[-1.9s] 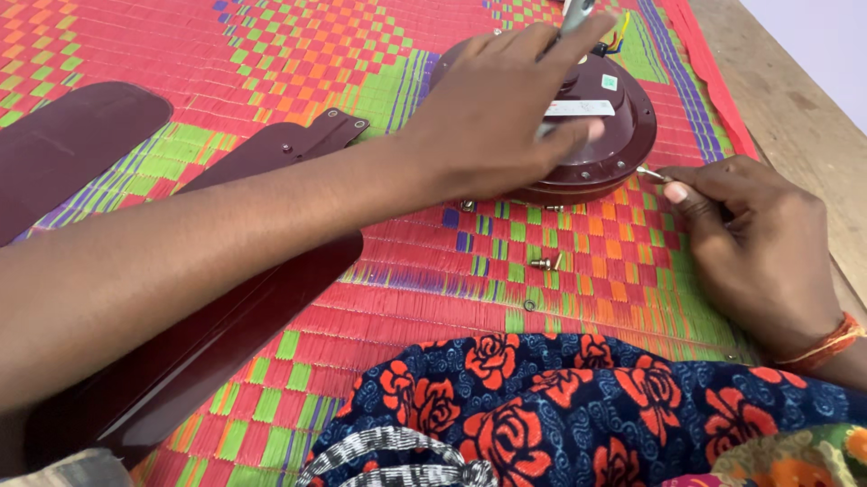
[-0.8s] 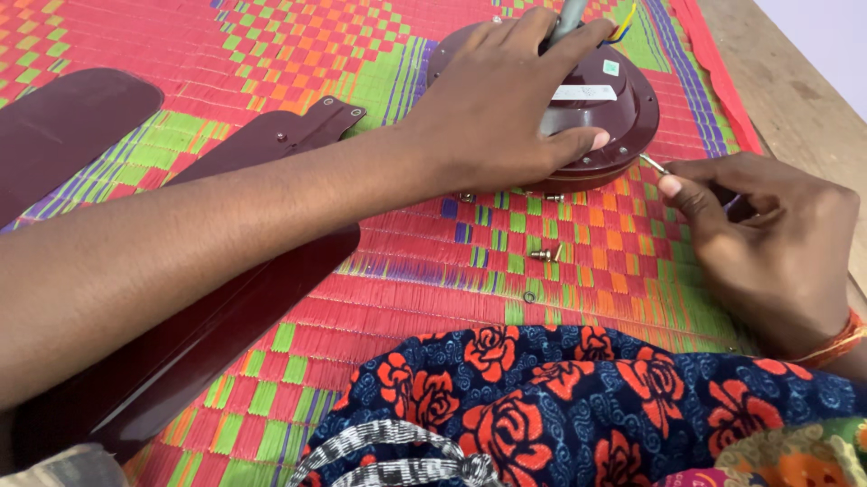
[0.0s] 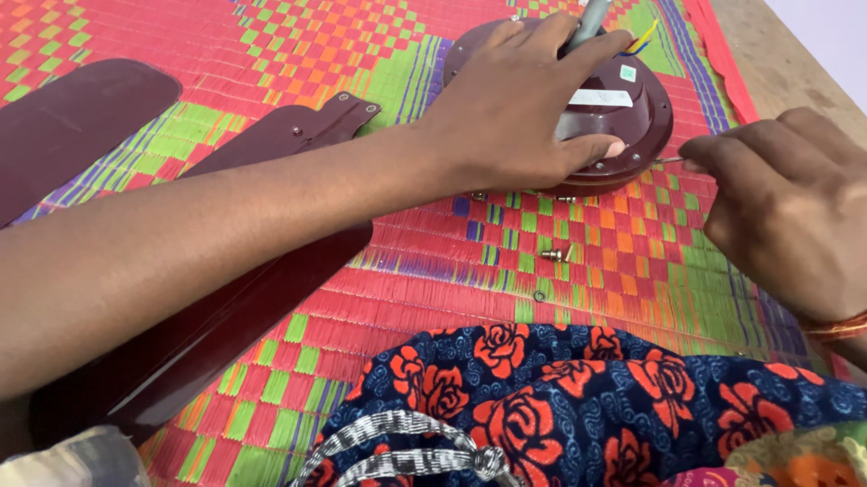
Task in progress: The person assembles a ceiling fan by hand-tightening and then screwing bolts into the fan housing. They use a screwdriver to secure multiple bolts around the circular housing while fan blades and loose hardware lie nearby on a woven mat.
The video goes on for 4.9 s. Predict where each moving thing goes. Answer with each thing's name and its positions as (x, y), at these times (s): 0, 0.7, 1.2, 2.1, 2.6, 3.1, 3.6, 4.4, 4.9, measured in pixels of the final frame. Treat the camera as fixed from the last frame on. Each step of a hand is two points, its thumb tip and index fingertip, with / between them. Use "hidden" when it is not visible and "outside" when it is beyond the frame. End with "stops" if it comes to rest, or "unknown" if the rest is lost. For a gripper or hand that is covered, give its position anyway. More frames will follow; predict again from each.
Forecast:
screwdriver: (685, 158) (677, 176) (681, 169) (702, 174) (696, 164) (691, 150) (690, 146) (706, 160) (691, 186)
right hand: (734, 166)/(692, 153) (679, 177)/(668, 181) (675, 175)/(682, 169) (715, 182)/(704, 170) (713, 154)/(698, 149) (708, 153)/(699, 142) (718, 156)/(666, 136) (737, 166)/(728, 153) (685, 199)/(692, 178)

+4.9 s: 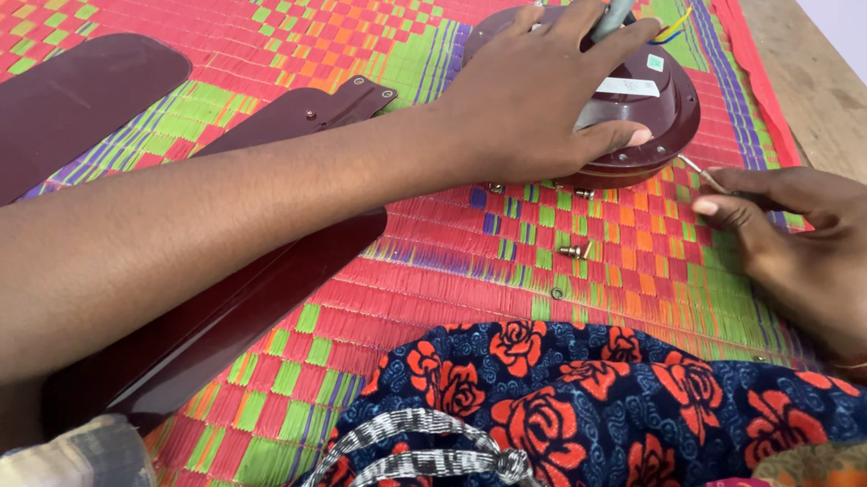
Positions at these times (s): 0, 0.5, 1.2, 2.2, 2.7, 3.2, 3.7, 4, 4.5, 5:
maroon fan motor housing: (584, 95) (577, 98) (578, 85) (572, 89) stops
screwdriver: (715, 185) (714, 162) (717, 137) (686, 169) (698, 148) (696, 161) (690, 163) (684, 167) (674, 161) (688, 155)
left hand: (623, 135)/(648, 17) (628, 138)/(645, 16) (630, 133)/(640, 12) (618, 130)/(633, 11) (619, 136)/(630, 28) (622, 133)/(624, 23) stops
right hand: (708, 199)/(716, 178) (747, 180)/(730, 167) (764, 161)/(728, 131) (697, 171)/(685, 167) (700, 153)/(700, 155) (697, 164)/(699, 163) (694, 167)/(700, 161) (678, 167)/(688, 158) (668, 184)/(685, 177) (702, 167)/(697, 149)

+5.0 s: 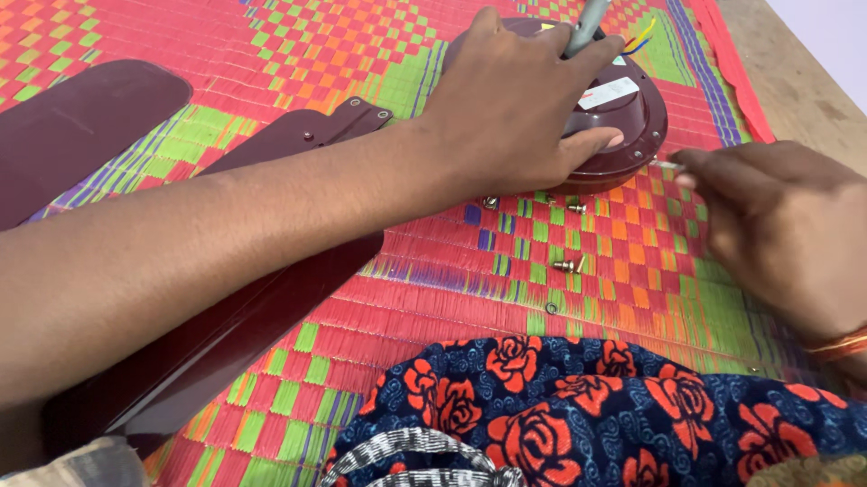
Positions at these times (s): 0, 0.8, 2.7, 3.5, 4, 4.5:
screwdriver: (677, 166) (707, 165) (707, 178) (697, 172) (669, 190) (683, 187)
right hand: (691, 178)/(685, 160) (700, 178)/(712, 159) (747, 204)/(717, 169) (705, 194)/(698, 166) (684, 216)/(674, 192) (692, 216)/(691, 185)

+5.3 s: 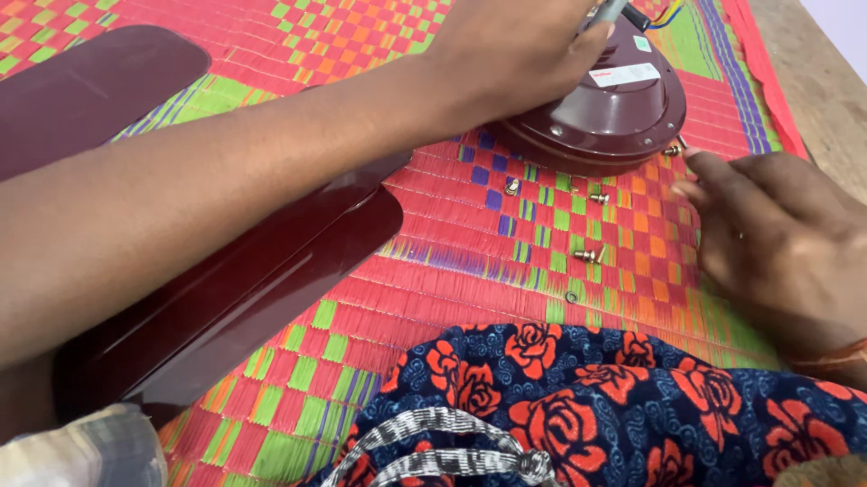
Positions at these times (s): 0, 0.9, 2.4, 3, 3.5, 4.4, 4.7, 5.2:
screwdriver: (688, 152) (737, 122) (684, 168) (670, 165) (659, 158) (652, 146) (654, 144) (660, 157)
left hand: (596, 29)/(594, 2) (610, 35)/(602, 6) (605, 31)/(587, 11) (594, 24)/(582, 11) (583, 31)/(573, 11) (579, 42)/(568, 27) (583, 44)/(575, 19) (587, 37)/(575, 17)
right hand: (702, 193)/(706, 169) (744, 130)/(735, 117) (698, 190)/(698, 167) (682, 174)/(686, 161) (705, 191)/(679, 152) (708, 160)/(666, 131) (712, 160)/(674, 132) (674, 180)/(676, 165)

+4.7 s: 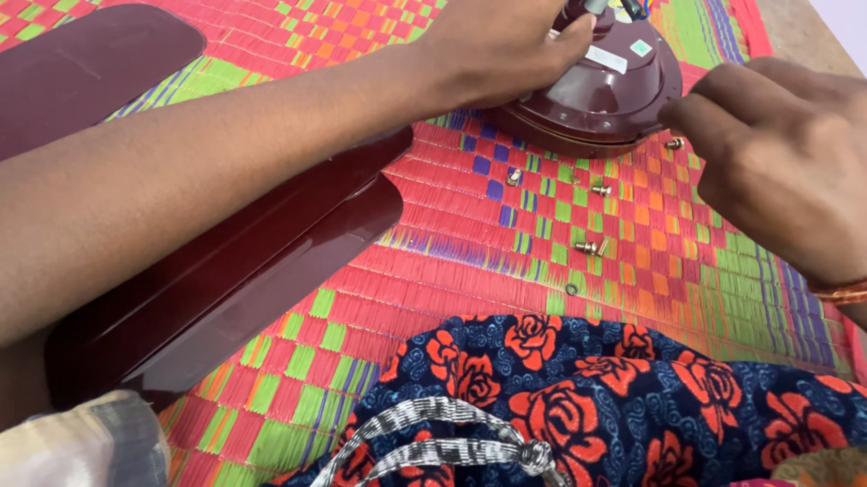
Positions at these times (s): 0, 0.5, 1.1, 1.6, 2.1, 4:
screwdriver: (656, 130) (662, 143) (671, 148) (674, 152) (692, 154) (698, 145)
left hand: (583, 28)/(575, 2) (588, 21)/outside (584, 27)/(579, 3) (586, 30)/(581, 13) (580, 26)/(582, 9) (627, 68)/(599, 5)
right hand: (714, 145)/(676, 117) (676, 166)/(677, 151) (673, 157)/(679, 143) (667, 154)/(681, 146) (667, 148)/(691, 140) (687, 150)/(689, 130)

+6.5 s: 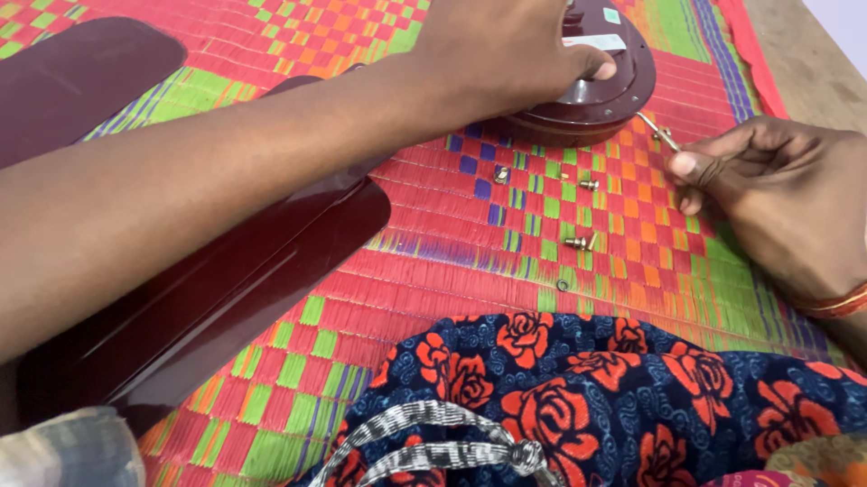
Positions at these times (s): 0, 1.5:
metal bolt: (588, 185) (620, 175)
right hand: (681, 158)/(691, 173) (624, 185)/(647, 164)

